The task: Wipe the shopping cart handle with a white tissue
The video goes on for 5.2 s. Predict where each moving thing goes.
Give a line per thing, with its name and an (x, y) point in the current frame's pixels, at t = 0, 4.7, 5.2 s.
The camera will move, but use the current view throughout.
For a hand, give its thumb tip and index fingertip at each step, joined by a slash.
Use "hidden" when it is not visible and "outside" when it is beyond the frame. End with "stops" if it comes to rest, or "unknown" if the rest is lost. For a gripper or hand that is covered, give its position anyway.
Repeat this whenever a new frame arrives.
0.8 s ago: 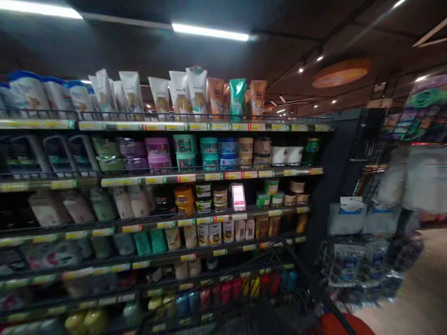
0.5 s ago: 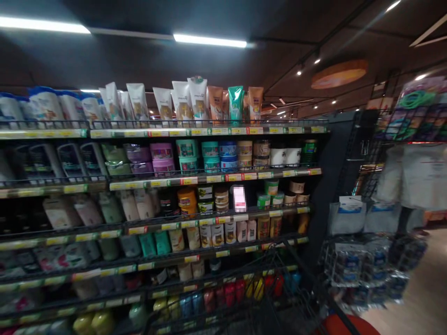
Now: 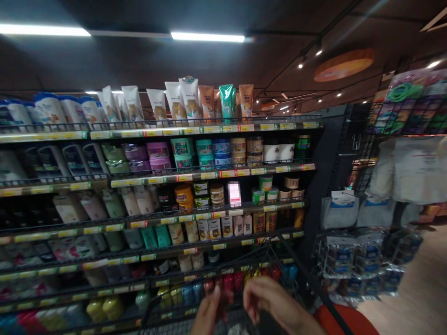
white tissue: hidden (317, 278) (311, 269)
white tissue: hidden (288, 285) (309, 298)
left hand: (225, 279)/(230, 293) (291, 277)/(291, 287) (310, 297)/(316, 299)
right hand: (248, 262)/(245, 296) (323, 285)/(318, 282) (315, 277)/(308, 273)

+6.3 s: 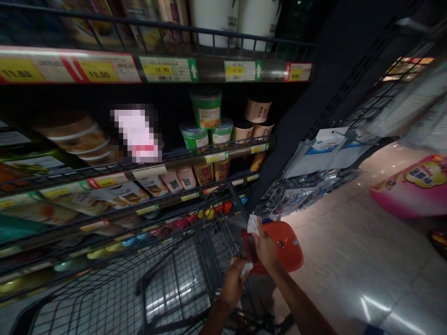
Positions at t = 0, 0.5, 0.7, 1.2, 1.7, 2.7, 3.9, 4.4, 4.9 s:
black wire shopping cart: (154, 288) (154, 288) (154, 288) (154, 288) (154, 288) (154, 288) (154, 288) (154, 288) (164, 326)
white tissue: (253, 224) (253, 228) (259, 241) (274, 265) (246, 220) (270, 250) (259, 243) (272, 233) (264, 249)
white tissue: (247, 269) (231, 271) (246, 277) (252, 284) (254, 283) (247, 255) (263, 256) hidden hidden
left hand: (250, 270)/(254, 266) (237, 267)/(236, 268) (250, 275)/(250, 276) (256, 287)/(254, 275) (254, 292)/(254, 275) (248, 257)/(247, 248) (254, 247)/(259, 237) (256, 260)/(253, 248) (246, 266)/(242, 253)
right hand: (256, 233)/(253, 221) (261, 240)/(251, 231) (269, 255)/(258, 245) (284, 278)/(272, 274) (253, 226)/(245, 229) (279, 259)/(267, 250) (267, 253)/(258, 243) (274, 235)/(268, 227) (274, 261)/(262, 253)

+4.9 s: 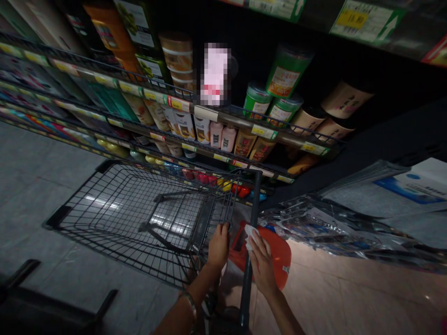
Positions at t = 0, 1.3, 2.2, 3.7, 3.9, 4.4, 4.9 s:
black wire shopping cart: (155, 221) (155, 217) (154, 232) (90, 235) (88, 233) (77, 234) (88, 232)
white tissue: (251, 235) (246, 245) (252, 226) (189, 277) (203, 245) (177, 305) (201, 247)
left hand: (227, 234)/(230, 224) (224, 231)/(228, 227) (219, 265)/(219, 266) (174, 266)/(175, 266) (175, 266)/(175, 266) (174, 267)/(173, 270) (171, 269)/(169, 274)
right hand: (252, 252)/(247, 236) (247, 259)/(239, 248) (252, 234)/(245, 226) (189, 289)/(180, 278) (199, 256)/(193, 249) (177, 334)/(169, 318) (203, 260)/(193, 252)

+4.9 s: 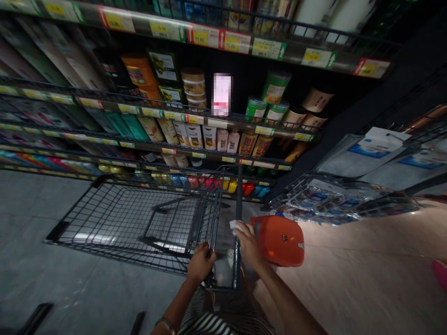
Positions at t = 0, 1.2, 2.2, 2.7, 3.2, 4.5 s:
black wire shopping cart: (152, 224) (178, 230) (165, 246) (159, 252) hidden (167, 239)
white tissue: (235, 226) (238, 190) (213, 301) (213, 281) (234, 215) (221, 195)
left hand: (214, 250)/(212, 255) (209, 260)/(206, 253) (186, 319)/(178, 320) outside unknown
right hand: (239, 235)/(230, 231) (241, 198)/(233, 194) (223, 307)/(203, 307) (223, 286)/(207, 290) (242, 218)/(228, 218) (218, 193)/(215, 192)

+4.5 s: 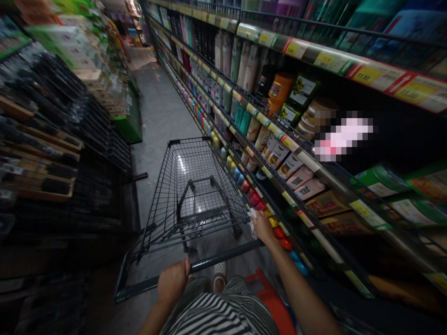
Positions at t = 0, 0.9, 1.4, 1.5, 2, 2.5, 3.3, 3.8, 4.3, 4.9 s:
white tissue: (253, 220) (263, 221) (204, 262) (204, 264) (256, 238) (223, 258) (179, 276) (220, 249) (261, 226) (249, 212)
left hand: (186, 263)/(186, 270) (192, 261)/(192, 269) (195, 262)/(195, 267) (195, 262)/(195, 267) (199, 258)/(198, 267) (200, 267)/(202, 265) (171, 286)/(178, 274) (174, 275)/(175, 266) (174, 277)/(175, 267) (157, 256)/(155, 244)
right hand: (252, 215)/(251, 211) (267, 222)/(262, 216) (207, 270)/(197, 260) (207, 271)/(197, 263) (264, 247)/(251, 235) (234, 267)/(216, 258) (179, 283)/(173, 276) (224, 255)/(214, 250) (271, 232)/(257, 223) (249, 216)/(241, 209)

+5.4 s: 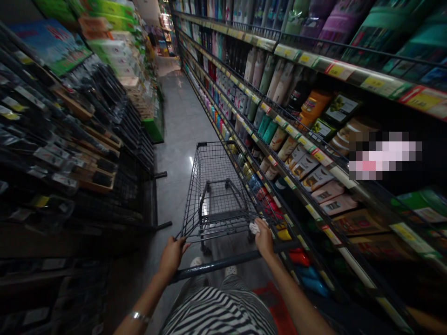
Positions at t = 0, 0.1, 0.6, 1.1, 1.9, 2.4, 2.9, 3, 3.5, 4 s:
black wire shopping cart: (220, 203) (219, 203) (216, 203) (214, 203) (214, 207) (214, 208) (211, 208) (211, 209) (212, 208) (217, 206)
white tissue: (254, 227) (253, 228) (246, 227) (229, 225) (197, 249) (213, 236) (183, 254) (187, 252) (216, 250) (265, 236)
left hand: (187, 243)/(186, 240) (185, 243)/(184, 239) (185, 244)/(184, 240) (186, 244)/(185, 239) (178, 257)/(187, 244) (177, 258)/(184, 240) (177, 258)/(181, 237) (177, 259)/(183, 238) (171, 261)/(182, 242) (166, 258)/(175, 240)
right hand: (259, 234)/(252, 220) (260, 234)/(253, 219) (249, 237)/(242, 224) (233, 233)/(227, 224) (198, 254)/(194, 249) (220, 242)/(211, 233) (189, 255)/(177, 253) (191, 257)/(181, 256) (216, 253)/(210, 251) (269, 241)/(257, 237)

